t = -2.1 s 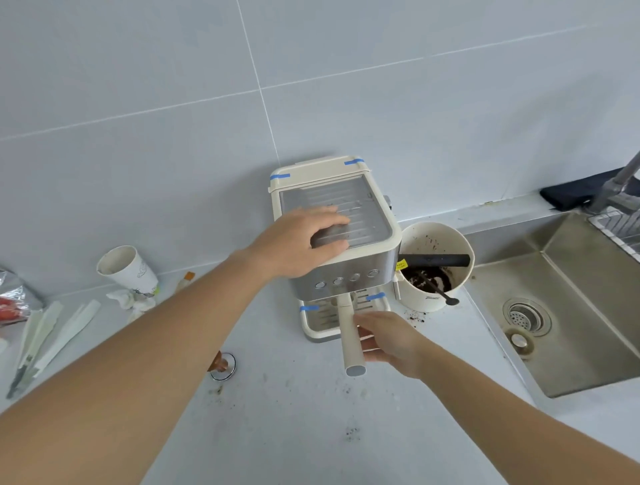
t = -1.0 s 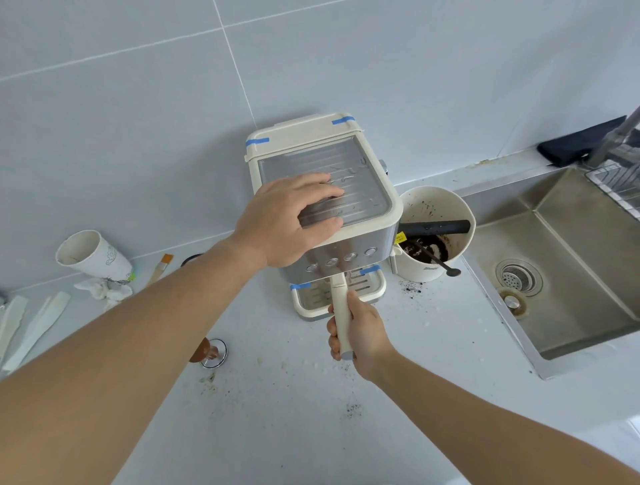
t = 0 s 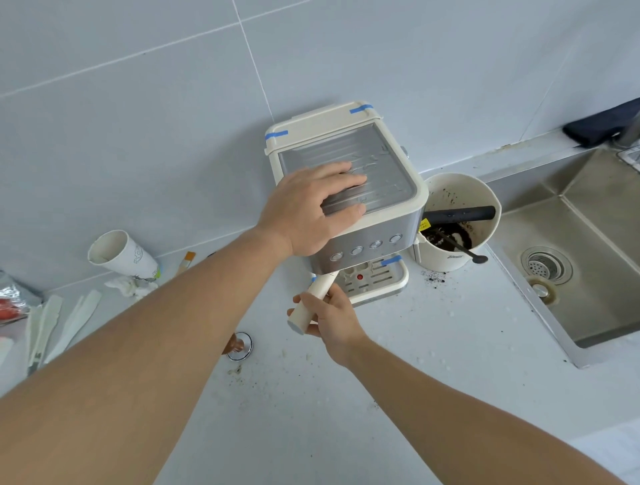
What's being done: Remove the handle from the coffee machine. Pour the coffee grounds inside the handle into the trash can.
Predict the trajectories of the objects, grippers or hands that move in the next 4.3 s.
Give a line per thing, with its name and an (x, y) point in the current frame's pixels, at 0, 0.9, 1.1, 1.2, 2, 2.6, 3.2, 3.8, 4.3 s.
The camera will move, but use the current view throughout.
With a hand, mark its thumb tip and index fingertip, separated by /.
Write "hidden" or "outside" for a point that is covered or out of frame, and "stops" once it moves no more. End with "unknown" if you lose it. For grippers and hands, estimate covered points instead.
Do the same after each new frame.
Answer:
portafilter with cream handle: (321, 286) (336, 307) (348, 320) (356, 323) (459, 338) (587, 276) (534, 217) (508, 201) (495, 199)
left hand: (360, 203)/(364, 175) (358, 204)/(363, 175) (358, 203)/(363, 175) (357, 202)/(363, 175) (361, 207)/(361, 179) (394, 168)/(384, 159) (408, 163)/(387, 146) (403, 164)/(385, 145) (410, 161)/(386, 145)
right hand: (301, 296)/(306, 287) (312, 327)/(315, 319) (328, 350)/(329, 340) (338, 358)/(336, 348) (465, 388)/(431, 365) (609, 340)/(527, 300) (537, 233)/(510, 237) (519, 232)/(504, 209) (511, 229)/(499, 207)

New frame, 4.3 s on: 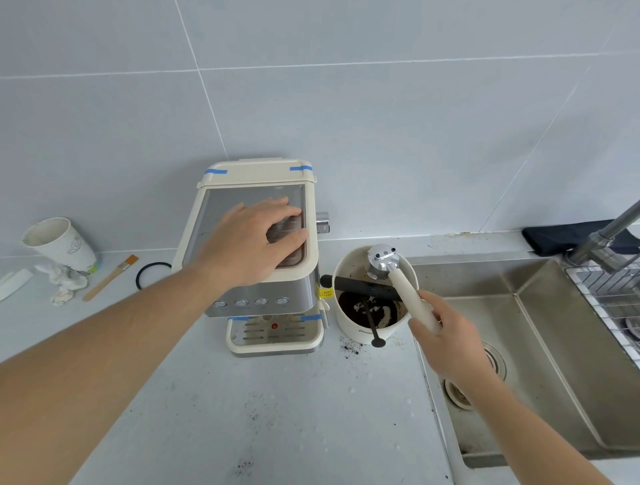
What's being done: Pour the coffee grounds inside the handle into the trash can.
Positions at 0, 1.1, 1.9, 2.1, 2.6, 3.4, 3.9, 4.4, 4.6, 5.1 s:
portafilter with cream handle: (403, 286) (401, 290) (400, 290) (400, 289) (405, 286) (409, 307) (414, 319) (411, 329) (405, 332) (385, 341)
right hand: (415, 320)/(412, 294) (409, 322)/(413, 299) (409, 323)/(413, 298) (409, 322)/(413, 299) (412, 321)/(416, 304) (414, 335)/(397, 324) (417, 346)/(407, 347) (414, 358)/(404, 360) (409, 362)/(398, 363) (385, 377)/(372, 374)

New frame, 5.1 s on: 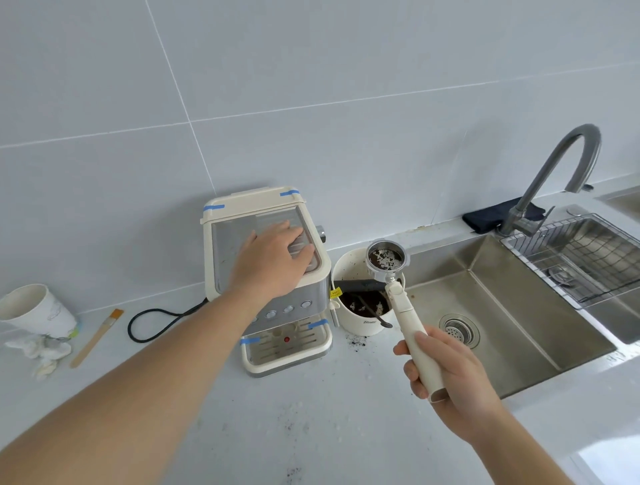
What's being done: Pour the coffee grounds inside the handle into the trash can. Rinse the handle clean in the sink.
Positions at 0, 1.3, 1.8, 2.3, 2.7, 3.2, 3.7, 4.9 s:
portafilter with cream handle: (403, 311) (525, 251) (559, 253) (562, 247) (551, 248) (536, 259) (531, 268) (542, 261)
left hand: (309, 242)/(302, 226) (479, 255)/(482, 258) (553, 245)/(556, 247) (555, 242)/(562, 241) (544, 246)/(550, 243) (536, 253)/(538, 249) (532, 264)/(535, 262) (544, 260)/(547, 254)
right hand: (411, 337)/(400, 339) (538, 273)/(530, 274) (584, 274)/(564, 274) (592, 273)/(569, 258) (576, 272)/(562, 257) (566, 232)/(559, 225) (556, 206)/(555, 206) (560, 210)/(557, 212)

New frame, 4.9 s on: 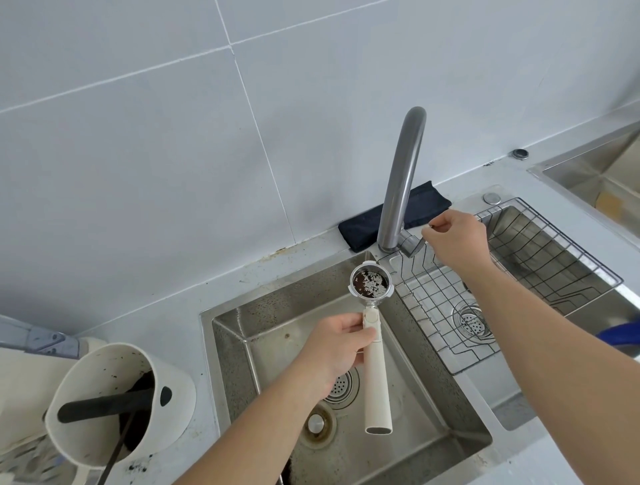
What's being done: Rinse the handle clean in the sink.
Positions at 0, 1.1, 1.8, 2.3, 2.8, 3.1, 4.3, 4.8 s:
portafilter with cream handle: (373, 336) (376, 332) (390, 317) (396, 333) (382, 322) (392, 311) (386, 328) (385, 308)
left hand: (376, 333)/(382, 322) (378, 330)/(387, 317) (391, 305)/(403, 302) (389, 317)/(397, 320) (382, 310)/(391, 300) (390, 299)/(402, 290) (385, 312)/(390, 305) (380, 298)/(392, 285)
right hand: (431, 227)/(430, 228) (433, 247)/(439, 234) (384, 353)/(385, 340) (411, 374)/(394, 366) (386, 370)/(371, 341) (397, 360)/(392, 325) (394, 375)/(374, 358) (384, 355)/(386, 327)

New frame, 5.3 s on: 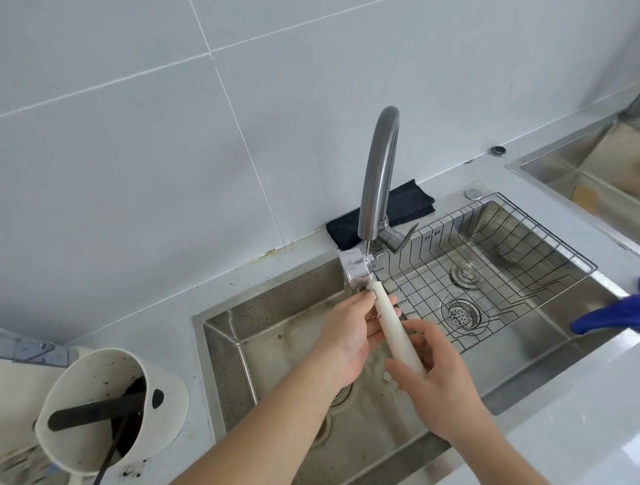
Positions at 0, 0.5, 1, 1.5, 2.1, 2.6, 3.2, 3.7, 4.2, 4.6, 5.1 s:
portafilter with cream handle: (383, 308) (380, 301) (375, 296) (390, 334) (382, 324) (371, 321) (375, 313) (380, 326) (383, 335) (372, 329) (369, 328)
left hand: (372, 293)/(389, 291) (370, 285)/(383, 282) (367, 280)/(377, 277) (387, 319)/(396, 316) (377, 312)/(388, 301) (370, 307)/(368, 289) (370, 297)/(381, 286) (377, 310)/(389, 303) (383, 317)/(393, 322) (377, 314)/(378, 310) (376, 308)/(369, 303)
right hand: (386, 364)/(393, 331) (383, 340)/(387, 319) (387, 326)/(375, 320) (402, 373)/(391, 366) (390, 366)/(380, 352) (380, 362)/(363, 344) (382, 355)/(378, 330) (381, 379)/(387, 347) (400, 382)/(377, 364) (381, 373)/(365, 352) (376, 377)/(365, 349)

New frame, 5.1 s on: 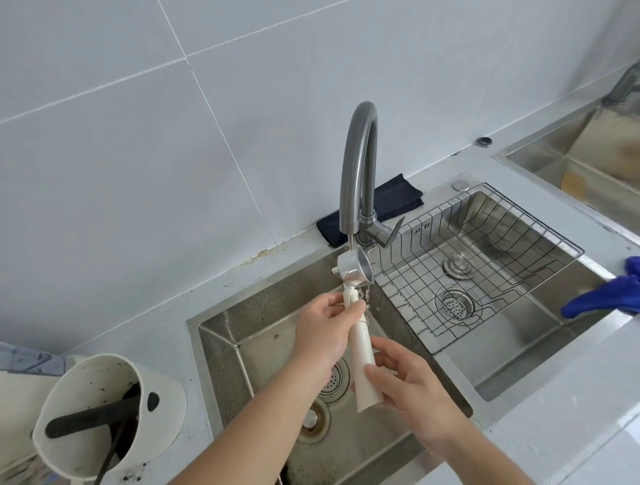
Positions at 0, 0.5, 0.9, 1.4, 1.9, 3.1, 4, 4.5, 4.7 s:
portafilter with cream handle: (357, 321) (339, 328) (328, 332) (340, 331) (351, 308) (363, 299) (338, 332) (306, 310) (301, 309)
left hand: (364, 301)/(357, 297) (339, 311)/(345, 313) (343, 311)/(327, 306) (357, 308)/(335, 301) (367, 290)/(348, 281) (361, 288)/(370, 289) (339, 325)/(348, 326) (310, 321)/(315, 312) (308, 320)/(304, 293)
right hand: (365, 369)/(355, 342) (351, 382)/(343, 348) (331, 389)/(322, 359) (346, 384)/(323, 360) (358, 360)/(338, 333) (362, 333)/(363, 308) (362, 367)/(361, 345) (394, 313)/(393, 299) (398, 286)/(397, 276)

